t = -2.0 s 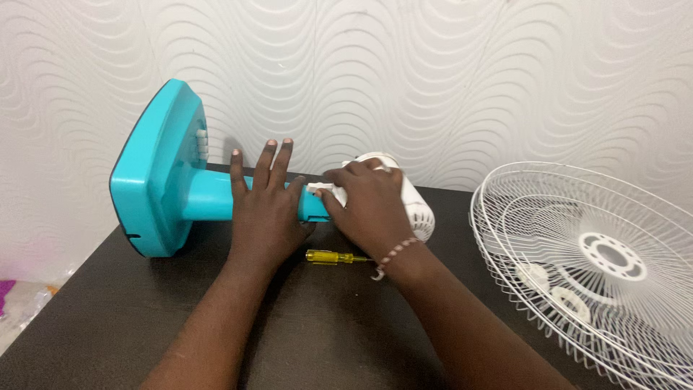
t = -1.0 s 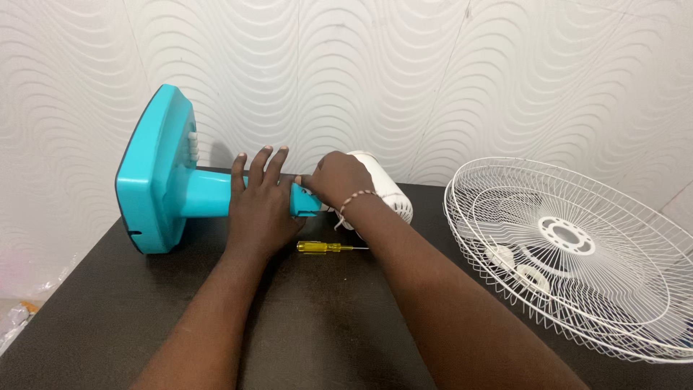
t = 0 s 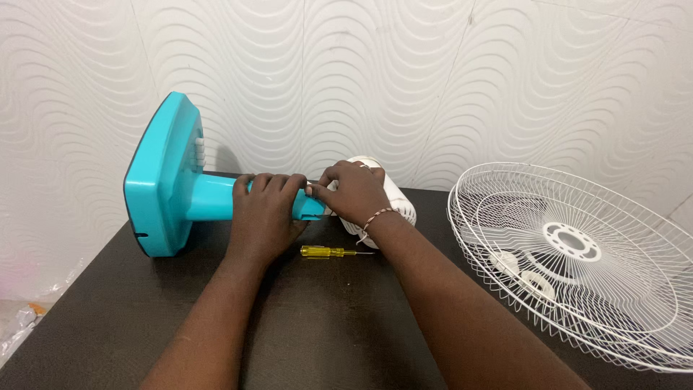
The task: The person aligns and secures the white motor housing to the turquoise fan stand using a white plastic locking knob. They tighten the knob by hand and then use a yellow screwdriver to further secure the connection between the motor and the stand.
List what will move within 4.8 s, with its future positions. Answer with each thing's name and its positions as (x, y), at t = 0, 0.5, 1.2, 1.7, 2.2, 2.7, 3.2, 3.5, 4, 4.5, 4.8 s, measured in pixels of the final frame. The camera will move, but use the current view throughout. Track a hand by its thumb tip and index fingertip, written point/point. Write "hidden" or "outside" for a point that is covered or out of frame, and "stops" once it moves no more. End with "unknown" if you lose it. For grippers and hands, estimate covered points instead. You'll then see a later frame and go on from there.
left hand: (302, 220)/(300, 181) (307, 217)/(298, 180) (317, 213)/(296, 188) (318, 205)/(294, 190) (303, 196)/(300, 185) (306, 216)/(295, 183) (295, 200)/(283, 178) (301, 204)/(295, 189) (309, 214)/(290, 180) (303, 202)/(291, 181) (313, 212)/(292, 183)
right hand: (306, 193)/(323, 196) (313, 197)/(319, 191) (319, 194)/(319, 196) (336, 195)/(315, 192) (310, 195)/(308, 181) (307, 187)/(311, 183) (301, 187)/(300, 177) (308, 191)/(308, 183) (303, 185)/(304, 180) (314, 194)/(321, 195) (319, 197)/(318, 198)

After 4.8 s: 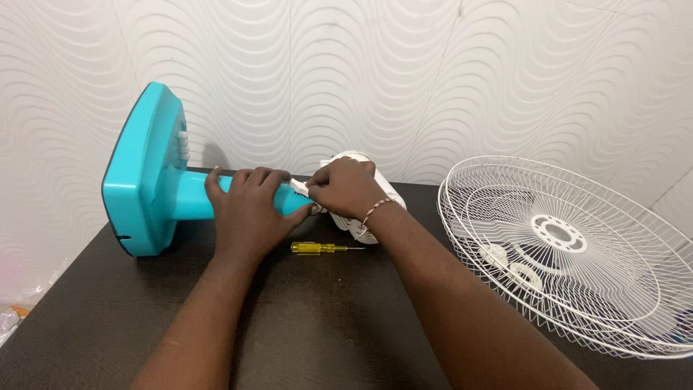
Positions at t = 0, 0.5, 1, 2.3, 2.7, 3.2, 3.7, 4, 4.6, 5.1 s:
left hand: (306, 209)/(284, 180) (295, 195)/(287, 183) (302, 207)/(286, 179) (291, 193)/(283, 172) (299, 201)/(282, 175) (299, 195)/(288, 177) (280, 191)/(282, 179) (278, 176)/(268, 171) (284, 198)/(290, 218) (278, 188)/(277, 198)
right hand: (312, 193)/(311, 194) (310, 193)/(313, 189) (307, 181)/(294, 170) (294, 188)/(293, 173) (299, 181)/(305, 165) (329, 181)/(330, 158) (341, 182)/(354, 160) stops

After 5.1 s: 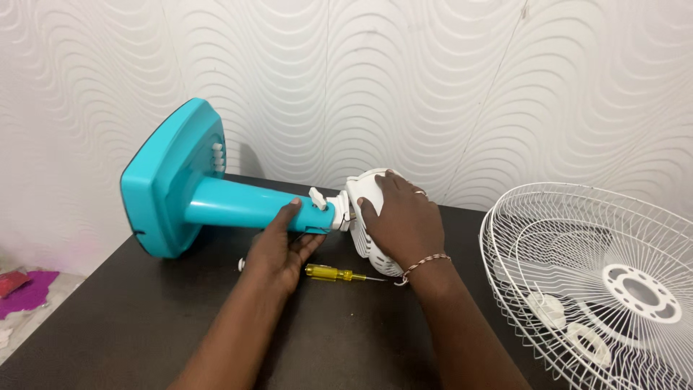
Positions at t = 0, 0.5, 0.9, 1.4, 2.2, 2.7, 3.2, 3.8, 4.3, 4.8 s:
yellow screwdriver: (337, 274) (337, 274) (337, 274) (337, 274) (337, 274) (316, 275) (353, 219) (366, 155) (340, 174) (332, 174)
right hand: (364, 202)/(383, 178) (363, 202)/(381, 177) (335, 201)/(316, 186) (307, 190)/(318, 185) (327, 209)/(330, 209) (322, 281)/(322, 267) (348, 212)/(353, 184) (366, 147)/(375, 115) (341, 160)/(345, 135) (324, 159)/(335, 137)

